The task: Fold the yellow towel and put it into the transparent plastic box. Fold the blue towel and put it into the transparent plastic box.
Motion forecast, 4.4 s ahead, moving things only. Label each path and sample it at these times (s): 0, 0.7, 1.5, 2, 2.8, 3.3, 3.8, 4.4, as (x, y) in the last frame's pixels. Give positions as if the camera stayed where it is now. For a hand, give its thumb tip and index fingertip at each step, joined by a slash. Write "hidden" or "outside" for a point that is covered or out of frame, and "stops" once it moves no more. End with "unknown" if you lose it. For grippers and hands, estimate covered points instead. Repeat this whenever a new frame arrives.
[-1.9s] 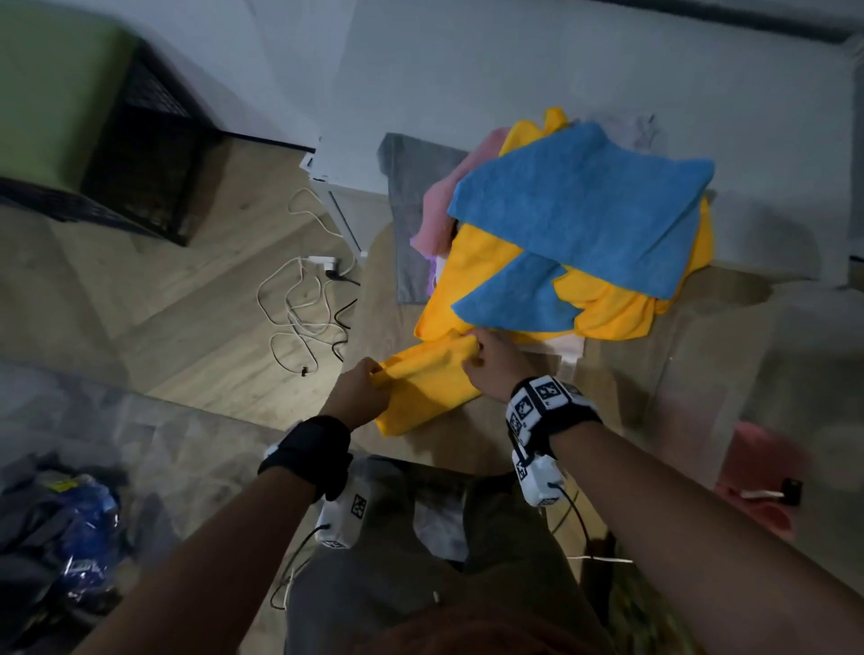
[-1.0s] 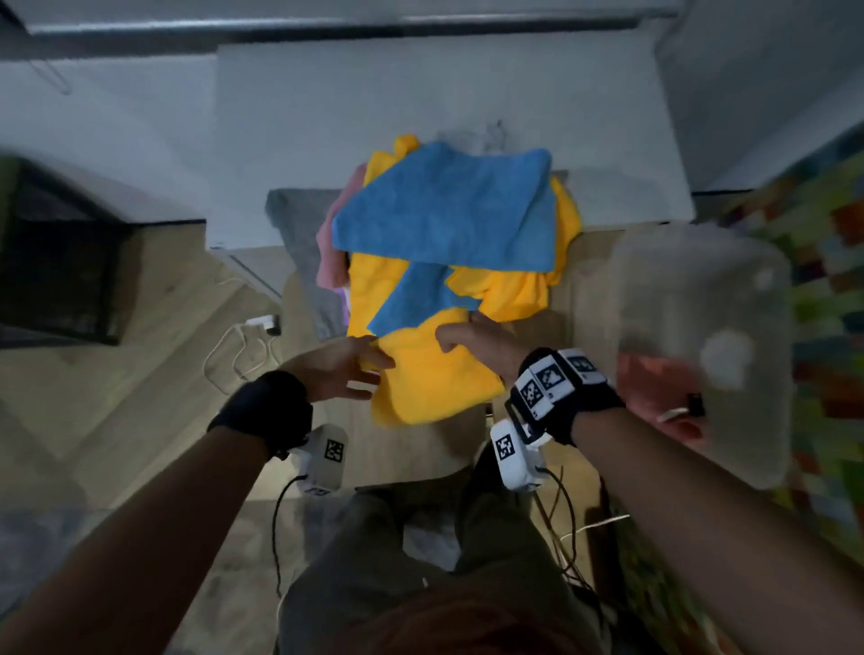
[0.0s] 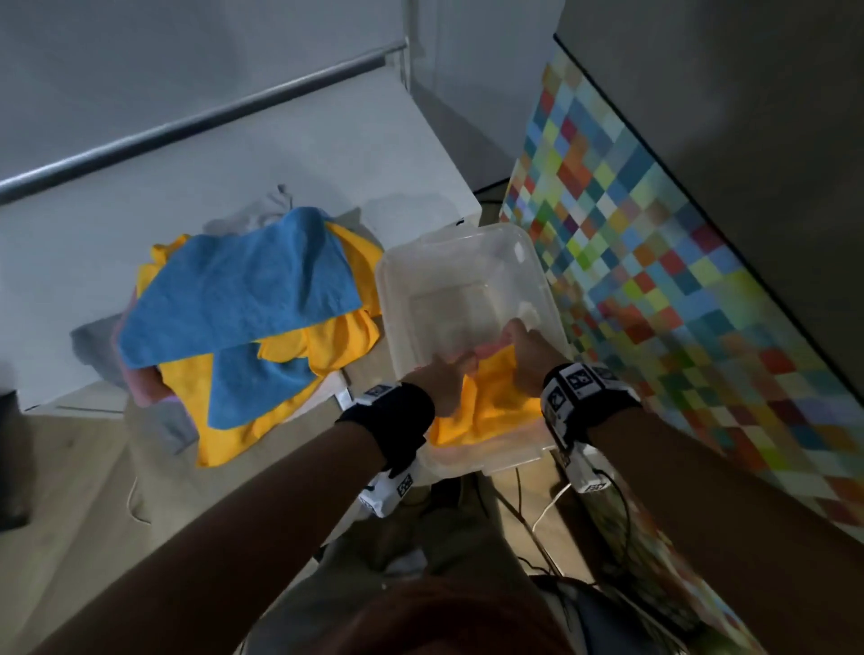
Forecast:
yellow towel: (486, 401) (487, 390) (478, 393) (478, 389) (435, 412) stops
blue towel: (243, 288) (243, 288) (243, 288) (243, 288) (246, 281) (241, 293) (140, 311) (258, 472)
left hand: (450, 400)/(469, 367) (453, 434)/(455, 370) (446, 388)/(443, 379) (448, 391)/(447, 383) (215, 334)/(210, 303) (153, 324)/(163, 326) outside (106, 492)/(107, 509)
right hand: (528, 374)/(508, 341) (518, 397)/(498, 376) (500, 395)/(489, 370) (500, 381)/(481, 362) (302, 327)/(300, 319) (254, 347)/(250, 281) (170, 245)/(183, 256) (295, 399)/(306, 383)

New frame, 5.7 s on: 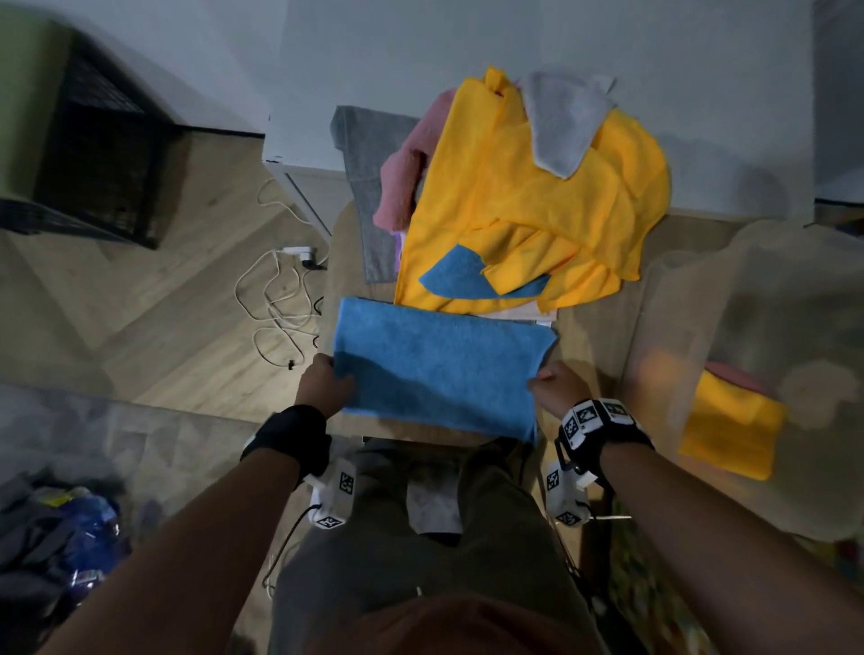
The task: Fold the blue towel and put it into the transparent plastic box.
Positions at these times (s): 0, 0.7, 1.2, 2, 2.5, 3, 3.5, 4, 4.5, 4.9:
blue towel: (440, 367) (404, 361) (412, 361) (439, 364) (439, 365) (445, 377) (540, 374) (777, 375) (765, 447) (748, 440)
left hand: (349, 378)/(333, 368) (344, 378)/(335, 359) (368, 363)/(358, 333) (409, 366)/(393, 349) (422, 346)/(405, 335) (457, 370)/(451, 347) (538, 360)/(571, 330) (691, 353)/(679, 343) (738, 414)/(729, 390) (694, 424)/(703, 373)
right hand: (529, 384)/(535, 387) (417, 368)/(425, 360) (454, 377)/(454, 361) (455, 368)/(466, 358) (453, 361)/(459, 377) (459, 367)/(487, 328) (563, 306)/(577, 312) (810, 339)/(816, 343) (797, 422)/(801, 408) (783, 429)/(790, 398)

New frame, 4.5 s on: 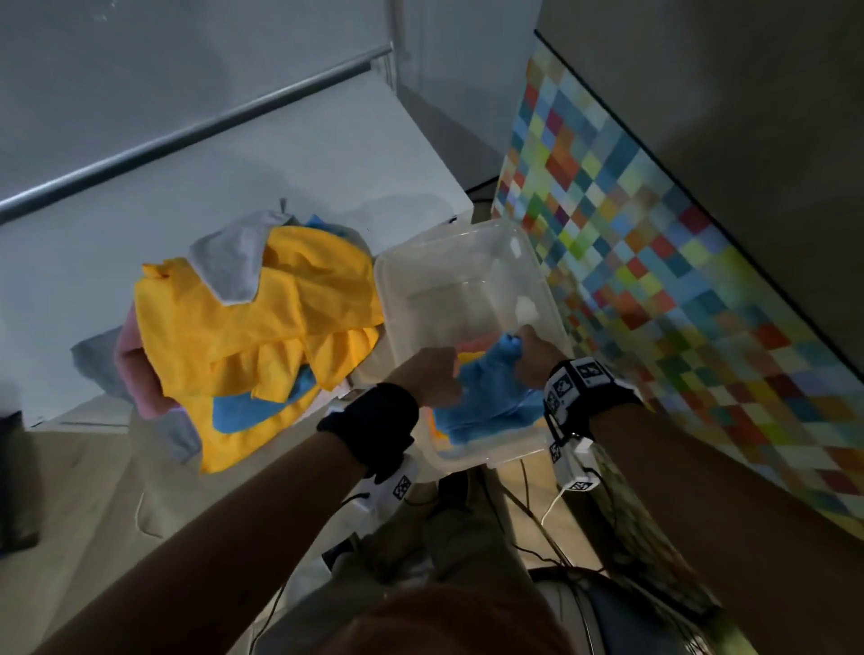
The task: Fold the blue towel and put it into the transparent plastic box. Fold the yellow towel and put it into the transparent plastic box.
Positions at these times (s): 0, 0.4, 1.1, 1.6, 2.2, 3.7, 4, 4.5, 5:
blue towel: (489, 396) (494, 392) (485, 394) (479, 402) (421, 425) stops
yellow towel: (277, 304) (277, 304) (277, 304) (277, 304) (277, 304) (237, 345) (222, 346) (127, 347) (120, 429)
left hand: (455, 387)/(451, 370) (461, 405)/(454, 360) (459, 417)/(460, 398) (462, 399)/(456, 390) (264, 359)/(255, 355) (133, 333)/(138, 349) (159, 322)/(157, 316) outside outside
right hand: (516, 357)/(521, 341) (514, 367)/(513, 339) (503, 367)/(489, 354) (492, 375)/(480, 358) (410, 352)/(427, 347) (192, 299)/(163, 301) (166, 305)/(124, 306) (121, 339)/(104, 315) (119, 399)/(163, 405)

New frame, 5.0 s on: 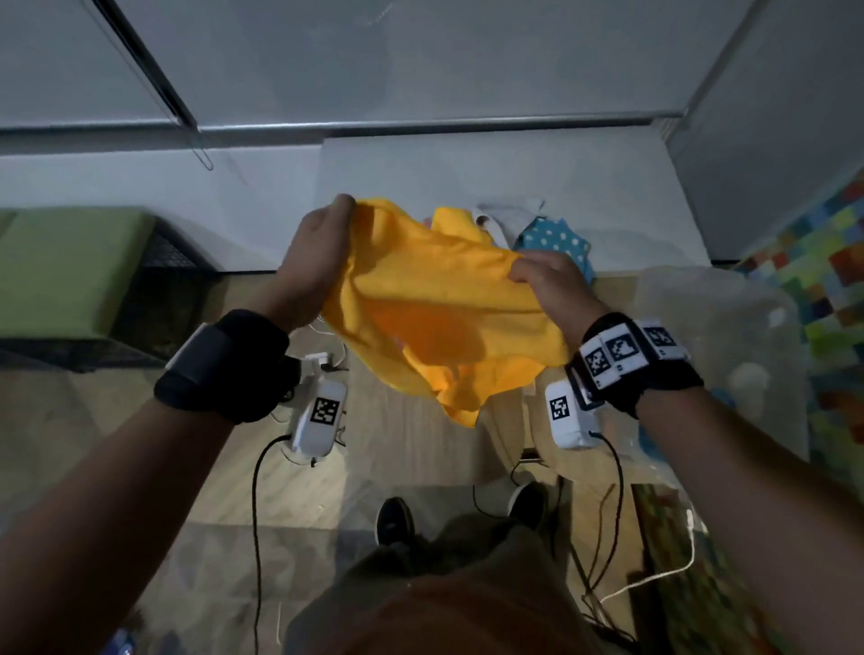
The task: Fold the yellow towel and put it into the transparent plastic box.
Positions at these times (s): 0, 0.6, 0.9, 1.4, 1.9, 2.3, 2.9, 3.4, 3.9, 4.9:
yellow towel: (439, 297) (467, 418) (474, 413) (451, 384) (442, 369) (440, 351) (439, 354) (429, 327) (410, 264) (382, 321)
left hand: (348, 197)/(363, 231) (408, 373)/(414, 376) (418, 344)/(427, 345) (381, 303)/(386, 309) (362, 297)/(362, 296) (382, 274)/(376, 288) (438, 267)/(446, 287) (431, 258)/(438, 257) (356, 195)/(360, 194) (369, 223)/(374, 222)
right hand: (507, 269)/(518, 289) (511, 402)/(522, 383) (529, 366)/(531, 360) (517, 323)/(514, 320) (514, 301)/(515, 305) (501, 295)/(521, 312) (436, 286)/(449, 289) (449, 279)/(448, 259) (442, 228)/(470, 225) (440, 285)/(485, 274)

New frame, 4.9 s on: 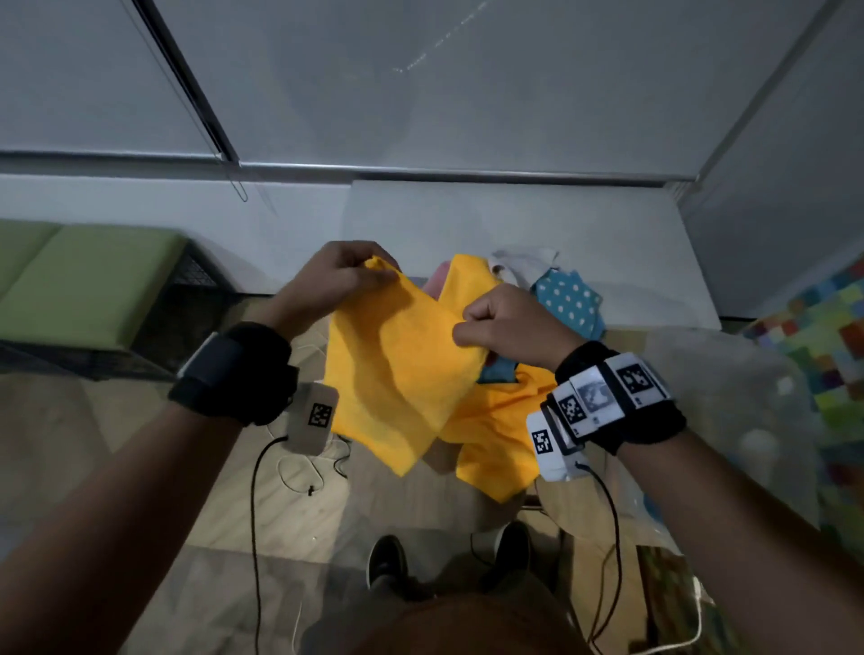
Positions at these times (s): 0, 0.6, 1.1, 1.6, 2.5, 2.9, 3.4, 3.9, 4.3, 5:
yellow towel: (398, 365) (487, 443) (463, 453) (464, 460) (427, 478) (421, 485) (437, 466) (634, 357) (746, 453) (691, 494)
left hand: (395, 275)/(400, 274) (497, 369)/(501, 368) (453, 404)/(464, 404) (458, 424)/(450, 389) (407, 452)/(417, 442) (406, 471)/(383, 445) (436, 468)/(442, 447) (618, 359)/(622, 353) (728, 427)/(719, 405) (654, 514)/(663, 485)
right hand: (456, 336)/(501, 331) (557, 432)/(574, 426) (521, 473)/(522, 456) (502, 466)/(519, 439) (447, 498)/(455, 481) (438, 485)/(444, 461) (442, 474)/(447, 435) (656, 354)/(670, 359) (791, 471)/(826, 456) (707, 517)/(702, 495)

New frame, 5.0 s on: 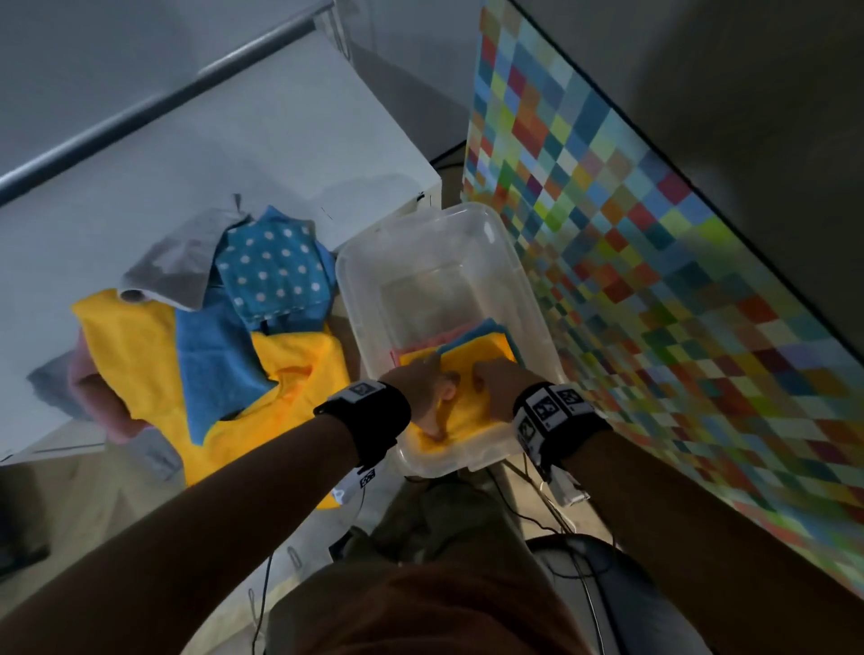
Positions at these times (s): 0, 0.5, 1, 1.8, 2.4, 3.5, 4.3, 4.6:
yellow towel: (466, 392) (460, 380) (447, 405) stops
yellow towel: (290, 394) (290, 394) (290, 394) (303, 416) (278, 448) outside (9, 486) (40, 454)
left hand: (440, 441)/(446, 395) (435, 418)/(454, 371) (375, 375)/(366, 372) (284, 489)/(254, 436) (227, 448)/(207, 430) outside outside outside/(77, 482)
right hand: (485, 405)/(479, 382) (487, 386)/(474, 362) (405, 365)/(414, 359) (303, 450)/(288, 418) (230, 429)/(215, 405) (105, 411)/(57, 384) outside outside

